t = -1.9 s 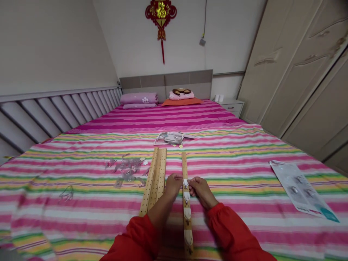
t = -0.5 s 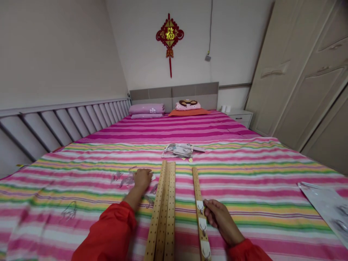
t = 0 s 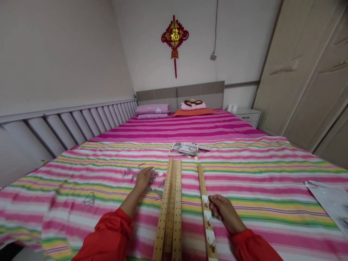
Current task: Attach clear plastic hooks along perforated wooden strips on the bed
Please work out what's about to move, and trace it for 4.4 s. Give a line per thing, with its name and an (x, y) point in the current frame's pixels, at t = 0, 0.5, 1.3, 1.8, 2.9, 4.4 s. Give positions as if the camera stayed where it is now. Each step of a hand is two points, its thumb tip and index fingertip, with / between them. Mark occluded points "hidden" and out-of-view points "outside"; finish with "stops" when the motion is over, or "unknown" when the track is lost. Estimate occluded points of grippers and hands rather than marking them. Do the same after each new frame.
white-backed adhesive hook: hidden (141, 165) (148, 166) (156, 175) (169, 179) (204, 182)
left hand: (152, 170)/(153, 167) (142, 165)/(143, 164) (147, 166)/(148, 164) (153, 176)/(158, 173) (165, 177)/(165, 179) (205, 180)/(201, 180)
right hand: (208, 193)/(212, 204) (208, 195)/(212, 205) (206, 193)/(210, 201) (159, 177)/(156, 178) (175, 182)/(171, 184) (206, 179)/(209, 183)

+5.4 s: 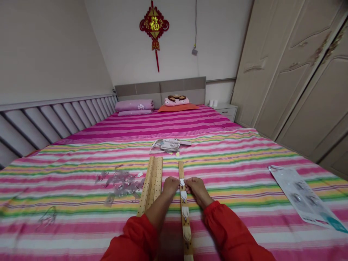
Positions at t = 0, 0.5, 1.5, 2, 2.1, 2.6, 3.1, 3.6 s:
white-backed adhesive hook: (140, 174) (140, 174) (140, 174) (140, 174) (140, 174) (144, 166) (170, 185) (182, 182)
right hand: (183, 180)/(186, 184) (183, 180)/(187, 183) (187, 177)/(187, 183) (186, 178)/(188, 187) (186, 178)/(188, 187) (187, 179)/(188, 186) (190, 177)/(193, 185) (183, 181)/(185, 186)

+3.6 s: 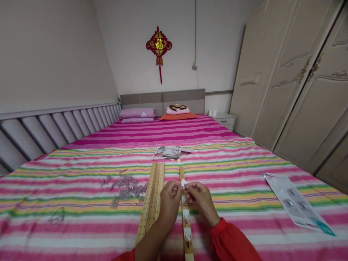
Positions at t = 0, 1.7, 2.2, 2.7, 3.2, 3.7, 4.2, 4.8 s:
clear plastic hook: hidden hidden hidden hidden hidden (141, 180) (158, 183) (174, 191)
right hand: (185, 183)/(186, 188) (184, 176)/(185, 177) (184, 177)/(186, 178) (187, 178)/(189, 185) (189, 186)/(191, 192) (189, 186)/(191, 191) (190, 185)/(191, 189) (177, 188)/(176, 187)

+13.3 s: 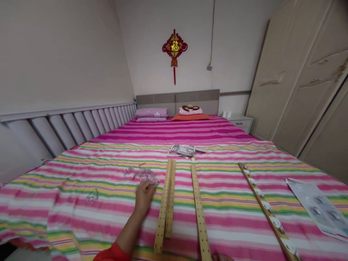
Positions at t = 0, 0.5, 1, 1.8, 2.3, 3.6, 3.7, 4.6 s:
clear plastic hook: (152, 183) (148, 189) (152, 188) (185, 211) (200, 246) (213, 242) (214, 244) (209, 251)
left hand: (155, 186)/(155, 184) (145, 189)/(146, 187) (145, 185)/(145, 184) (177, 211)/(178, 204) (199, 235)/(201, 239) (198, 235)/(193, 226) (204, 243)/(199, 234) (206, 245)/(201, 244)

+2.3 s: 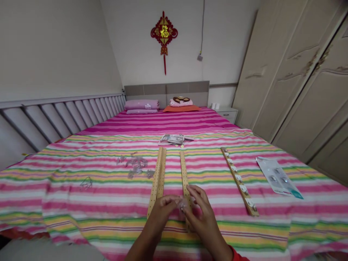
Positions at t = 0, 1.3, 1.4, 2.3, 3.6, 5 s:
clear plastic hook: (182, 206) (193, 203) (193, 204) (190, 211) (190, 218) (189, 214)
left hand: (182, 199)/(183, 202) (181, 199)/(178, 194) (186, 204)/(183, 200) (188, 207)/(185, 208) (188, 211)/(185, 214) (172, 196)/(173, 202)
right hand: (186, 204)/(186, 186) (198, 208)/(198, 204) (197, 209)/(197, 205) (194, 208)/(194, 211) (192, 210)/(195, 217) (195, 209)/(192, 221)

